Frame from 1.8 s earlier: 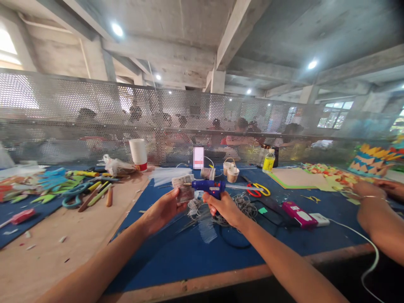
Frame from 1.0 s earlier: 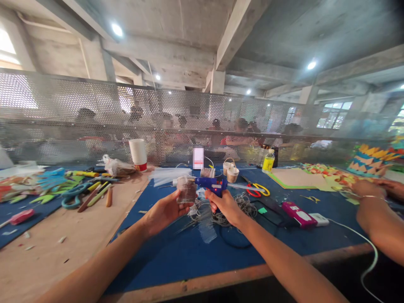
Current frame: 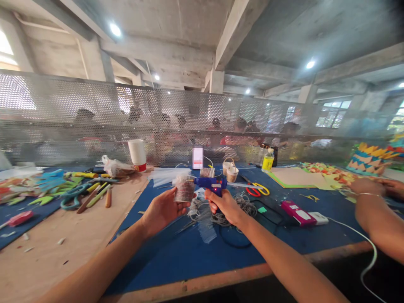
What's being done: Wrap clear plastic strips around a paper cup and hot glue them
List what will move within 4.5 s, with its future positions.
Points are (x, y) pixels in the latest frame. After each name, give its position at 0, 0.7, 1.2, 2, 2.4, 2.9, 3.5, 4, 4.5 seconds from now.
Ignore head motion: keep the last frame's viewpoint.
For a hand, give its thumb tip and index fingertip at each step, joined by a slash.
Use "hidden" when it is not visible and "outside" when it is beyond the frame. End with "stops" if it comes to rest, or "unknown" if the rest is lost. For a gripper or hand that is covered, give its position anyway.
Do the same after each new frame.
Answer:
twine-wrapped paper cup with white rim: (184, 189) (184, 189) (183, 188) (184, 189) (187, 192) (192, 197) (195, 199) (199, 202) (191, 202)
blue hot glue gun: (211, 183) (209, 186) (207, 189) (211, 184) (217, 178) (213, 175) (213, 179) stops
left hand: (179, 189)/(192, 188) (182, 192)/(191, 190) (180, 191)/(190, 191) (178, 191)/(191, 191) (183, 197)/(192, 192) (194, 213)/(193, 188) (196, 215)/(198, 190) (195, 214)/(198, 194) (191, 217)/(197, 193)
right hand: (206, 190)/(206, 200) (203, 195)/(204, 203) (202, 197)/(203, 205) (206, 192)/(206, 201) (213, 185)/(210, 192) (204, 183)/(204, 186) (205, 187)/(205, 189) stops

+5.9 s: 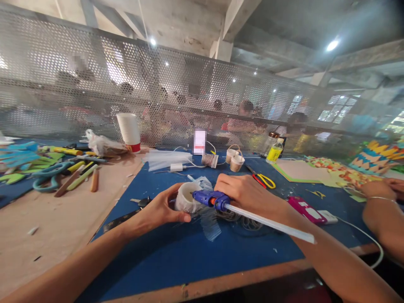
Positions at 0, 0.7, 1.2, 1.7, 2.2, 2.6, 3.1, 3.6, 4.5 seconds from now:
blue hot glue gun: (211, 199) (211, 203) (213, 203) (213, 203) (215, 203) (217, 201) (220, 189) (222, 187) (221, 190)
right hand: (219, 199)/(221, 197) (225, 196)/(224, 200) (229, 194)/(226, 200) (229, 194)/(226, 199) (230, 194)/(228, 200) (223, 203)/(228, 202) (220, 197)/(223, 195) (221, 198)/(222, 195) (221, 200)/(225, 198)

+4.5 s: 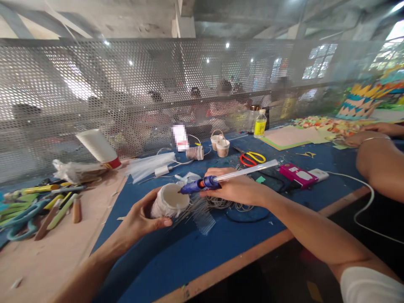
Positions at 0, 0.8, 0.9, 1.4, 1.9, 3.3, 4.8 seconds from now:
twine-wrapped paper cup with white rim: (170, 204) (169, 201) (169, 200) (172, 203) (165, 202) (161, 197) (165, 200)
blue hot glue gun: (201, 184) (202, 183) (203, 178) (197, 188) (204, 171) (201, 181) (195, 197)
left hand: (172, 219)/(171, 188) (172, 214)/(171, 185) (173, 213)/(170, 183) (175, 220)/(172, 189) (173, 220)/(173, 188) (174, 207)/(158, 185) (175, 207)/(159, 188)
right hand: (202, 195)/(208, 190) (202, 193)/(208, 189) (201, 189)/(208, 187) (201, 191)/(207, 191) (201, 183)/(202, 180) (199, 189)/(204, 186) (203, 193)/(206, 191)

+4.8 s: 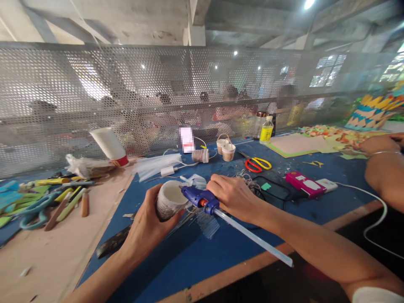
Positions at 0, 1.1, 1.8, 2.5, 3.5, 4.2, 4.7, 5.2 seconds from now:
twine-wrapped paper cup with white rim: (172, 200) (170, 199) (171, 200) (174, 202) (174, 202) (167, 202) (168, 208) (174, 207)
blue hot glue gun: (201, 199) (202, 195) (205, 184) (206, 185) (206, 187) (212, 173) (212, 177) (206, 200)
left hand: (181, 207)/(166, 187) (179, 206)/(165, 186) (181, 210)/(167, 188) (182, 212)/(171, 188) (182, 212)/(170, 187) (183, 218)/(181, 195) (174, 225)/(185, 203) (182, 221)/(181, 196)
right hand: (209, 196)/(212, 194) (208, 196)/(213, 195) (204, 194)/(207, 190) (206, 193)/(210, 190) (206, 195)/(209, 193) (208, 187)/(211, 187) (207, 190)/(205, 185) (211, 199)/(214, 198)

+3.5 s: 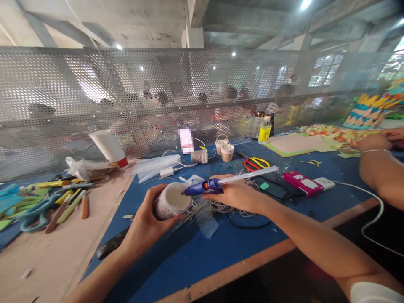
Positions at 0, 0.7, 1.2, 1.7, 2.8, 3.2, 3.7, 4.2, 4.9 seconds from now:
twine-wrapped paper cup with white rim: (173, 202) (166, 202) (167, 208) (173, 208) (176, 209) (177, 208) (175, 207) (176, 209) (177, 211)
blue hot glue gun: (205, 187) (211, 173) (210, 177) (204, 200) (202, 205) (201, 204) (204, 195) (204, 190) (205, 192)
left hand: (181, 212)/(169, 188) (182, 218)/(180, 195) (173, 225)/(184, 203) (181, 220)/(180, 197) (185, 226)/(183, 195) (184, 226)/(184, 196) (182, 224)/(182, 194) (180, 229)/(182, 192) (178, 231)/(184, 199)
right hand: (204, 195)/(208, 193) (206, 187)/(209, 187) (206, 190)/(204, 185) (209, 198)/(213, 198) (214, 193)/(216, 198) (215, 192)/(216, 198) (209, 196)/(215, 196) (205, 199)/(212, 196) (206, 201)/(212, 197)

